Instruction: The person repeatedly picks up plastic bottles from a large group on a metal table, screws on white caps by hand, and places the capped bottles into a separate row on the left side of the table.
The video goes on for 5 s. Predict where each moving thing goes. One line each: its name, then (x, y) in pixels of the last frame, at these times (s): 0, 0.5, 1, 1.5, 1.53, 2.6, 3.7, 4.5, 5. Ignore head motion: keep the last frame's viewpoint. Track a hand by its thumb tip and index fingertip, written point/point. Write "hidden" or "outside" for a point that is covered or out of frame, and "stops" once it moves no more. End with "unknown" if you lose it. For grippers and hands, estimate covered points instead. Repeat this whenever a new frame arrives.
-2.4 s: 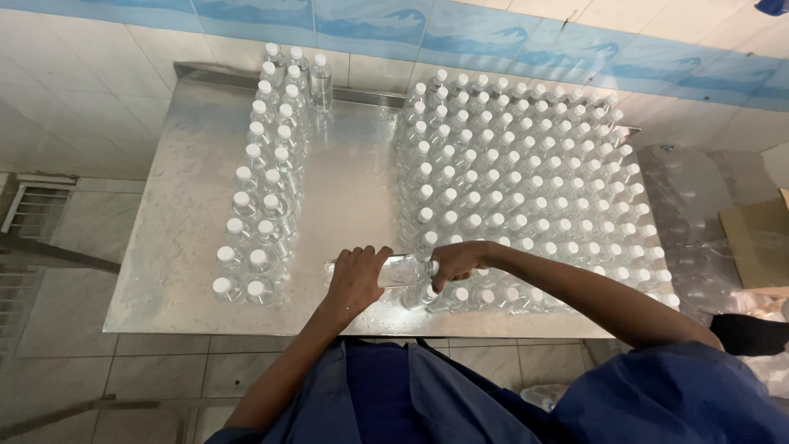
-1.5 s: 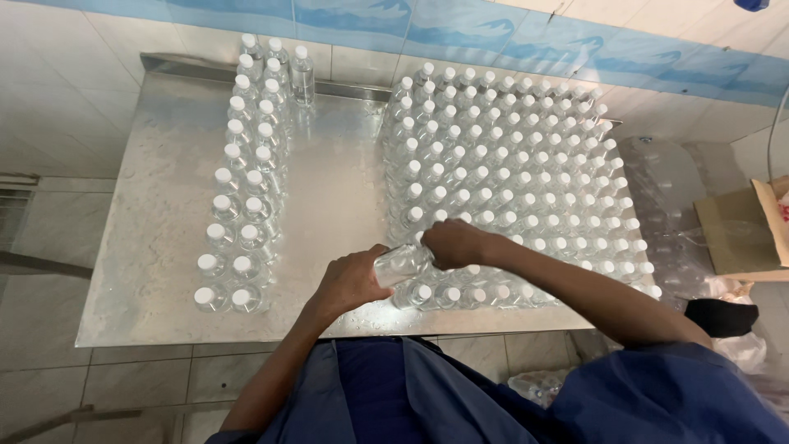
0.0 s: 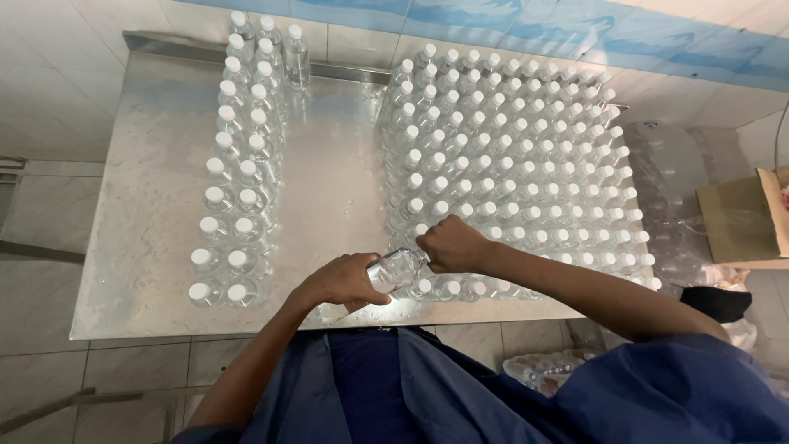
clear plastic bottle with white cap: (382, 275) (389, 266) (373, 264) (326, 170) (323, 161) (296, 76) stops
clear plastic bottle with white cap: (401, 100) (401, 100) (401, 100) (401, 100) (401, 100) (397, 97) (399, 244) (404, 255) (393, 257)
left hand: (389, 302)/(382, 277) (393, 290)/(386, 260) (358, 268)/(379, 240) (346, 207)/(300, 171) (346, 213)/(303, 177) (346, 263)/(329, 239) (407, 278)/(392, 237) (400, 291)/(392, 250) (394, 290)/(388, 250)
right hand: (437, 258)/(439, 250) (435, 234)/(435, 239) (429, 293)/(419, 287) (318, 143)/(323, 141) (313, 134)/(320, 131) (398, 98)/(405, 90) (427, 229)/(426, 214) (443, 240)/(426, 216) (437, 238)/(427, 224)

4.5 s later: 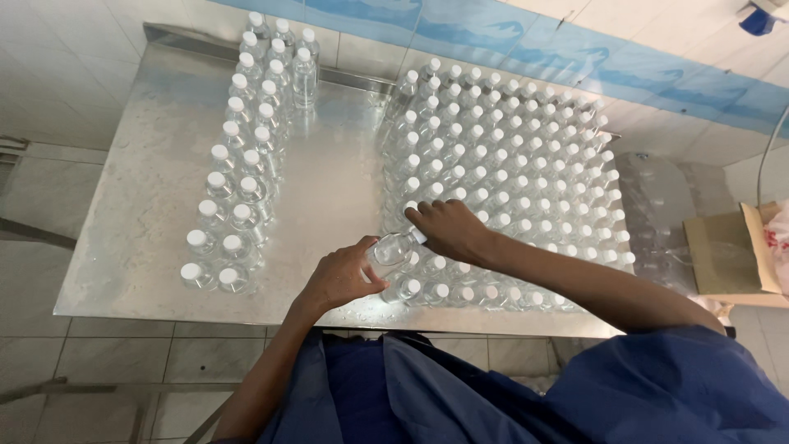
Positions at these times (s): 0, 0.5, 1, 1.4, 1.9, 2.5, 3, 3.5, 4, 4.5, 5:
clear plastic bottle with white cap: (391, 250) (380, 253) (375, 252) (374, 267) (371, 243) (291, 104) (296, 98) stops
clear plastic bottle with white cap: (404, 95) (404, 95) (404, 95) (404, 95) (404, 95) (404, 95) (404, 95) (362, 118) (347, 209) (336, 208) (372, 235)
left hand: (385, 285)/(380, 246) (378, 283)/(376, 245) (381, 282)/(379, 251) (365, 286)/(375, 253) (367, 240)/(379, 219) (347, 200)/(314, 176) (340, 227)/(318, 203) (348, 209)/(320, 181) (363, 225)/(343, 213) (354, 228)/(336, 217) (383, 264)/(366, 232)
right hand: (431, 241)/(415, 216) (425, 239)/(417, 224) (423, 234)/(420, 227) (421, 269)/(425, 263) (404, 257)/(400, 239) (292, 95)/(301, 89) (387, 87)/(391, 71) (369, 122)/(371, 109) (407, 161)/(405, 151) (427, 214)/(422, 204) (407, 222)/(409, 212)

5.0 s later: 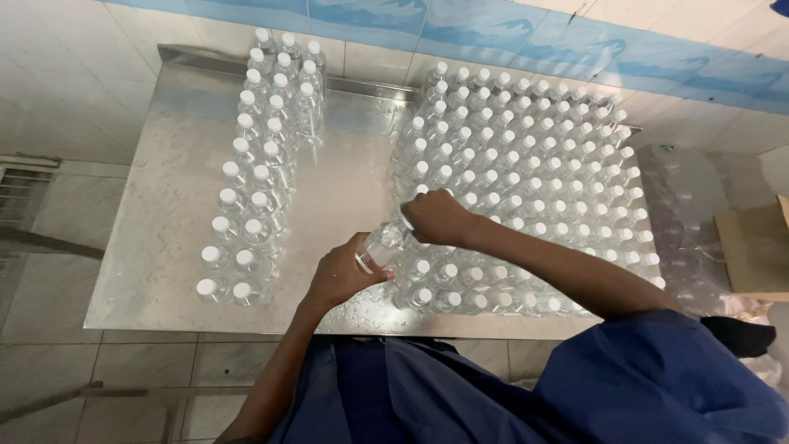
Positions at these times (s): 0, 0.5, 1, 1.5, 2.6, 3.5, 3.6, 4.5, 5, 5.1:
clear plastic bottle with white cap: (382, 247) (381, 252) (384, 264) (384, 265) (385, 272) (302, 137) stops
clear plastic bottle with white cap: (411, 134) (411, 134) (411, 134) (411, 134) (411, 134) (411, 134) (411, 134) (354, 176) (352, 226) (351, 221)
left hand: (393, 278)/(376, 244) (392, 286)/(376, 251) (394, 297)/(388, 271) (397, 297)/(393, 276) (387, 284)/(387, 249) (356, 241)/(325, 212) (357, 235)/(329, 213) (370, 220)/(325, 179) (367, 239)/(353, 226) (365, 237)/(351, 225)
right hand: (417, 232)/(420, 222) (408, 240)/(412, 221) (416, 247)/(420, 229) (420, 220)/(421, 225) (443, 281)/(441, 258) (300, 127)/(303, 118) (302, 127)/(300, 111) (375, 163)/(377, 154) (438, 195)/(433, 188) (451, 202)/(445, 200)

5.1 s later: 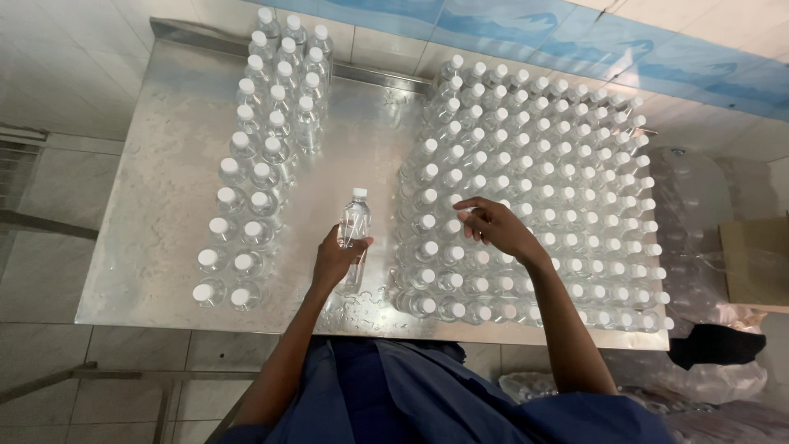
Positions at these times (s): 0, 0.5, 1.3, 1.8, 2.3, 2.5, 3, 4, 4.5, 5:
clear plastic bottle with white cap: (354, 224) (370, 232) (409, 271) (407, 279) (406, 287) (408, 292) (397, 279) (306, 159) (303, 148) (303, 148)
clear plastic bottle with white cap: (419, 158) (419, 158) (419, 158) (419, 158) (419, 158) (419, 158) (419, 158) (419, 158) (419, 158) (400, 164)
left hand: (368, 242)/(353, 227) (395, 267)/(369, 224) (420, 318)/(409, 269) (417, 317)/(404, 267) (411, 322)/(405, 280) (411, 331)/(408, 288) (396, 314)/(394, 275) (348, 233)/(311, 207) (355, 249)/(333, 227) (363, 250)/(343, 226)
right hand: (462, 216)/(455, 211) (443, 225)/(436, 197) (448, 230)/(446, 238) (443, 240)/(452, 248) (449, 250)/(446, 253) (449, 280)/(458, 274) (437, 263)/(446, 262) (301, 153)/(312, 142) (348, 160)/(348, 148) (398, 161)/(403, 149)

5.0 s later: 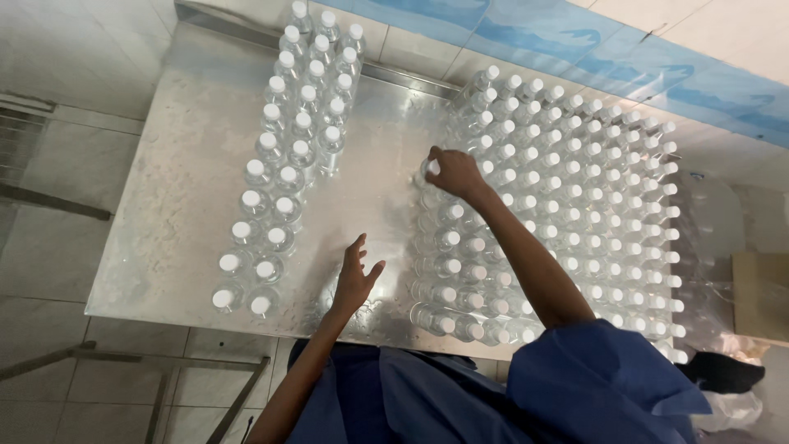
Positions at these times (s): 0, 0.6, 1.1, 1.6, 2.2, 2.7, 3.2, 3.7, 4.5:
clear plastic bottle with white cap: (427, 175) (373, 244) (368, 241) (376, 218) (411, 242) (435, 303) (442, 309) (438, 304) (422, 316)
left hand: (384, 262)/(364, 235) (385, 271)/(369, 250) (385, 267)/(367, 248) (402, 249)/(376, 218) (432, 283)/(405, 221) (424, 330)/(427, 283) (432, 335)/(440, 290) (425, 331)/(435, 286) (415, 352)/(418, 303)
right hand: (425, 172)/(431, 160) (464, 235)/(461, 223) (506, 288)/(496, 280) (491, 297)/(481, 290) (483, 284)/(485, 262) (472, 312)/(482, 309) (468, 318)/(473, 297) (466, 311)/(469, 291) (463, 297)/(471, 295)

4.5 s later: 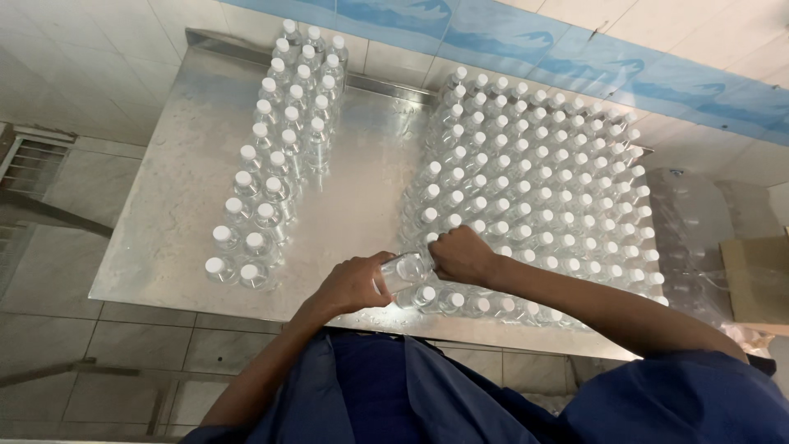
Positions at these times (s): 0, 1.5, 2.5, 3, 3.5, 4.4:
clear plastic bottle with white cap: (399, 273) (312, 167) stops
clear plastic bottle with white cap: (424, 178) (424, 178) (413, 178) (389, 205) (364, 220) (373, 195)
left hand: (393, 302)/(396, 263) (333, 188)/(325, 190) (363, 215)/(352, 202) (412, 235)/(390, 210) (381, 242)/(370, 239) (406, 223)/(375, 192)
right hand: (441, 262)/(448, 259) (306, 161)/(330, 162) (414, 178)/(435, 171) (412, 170)/(427, 180) (490, 235)/(489, 246) (465, 255)/(466, 258)

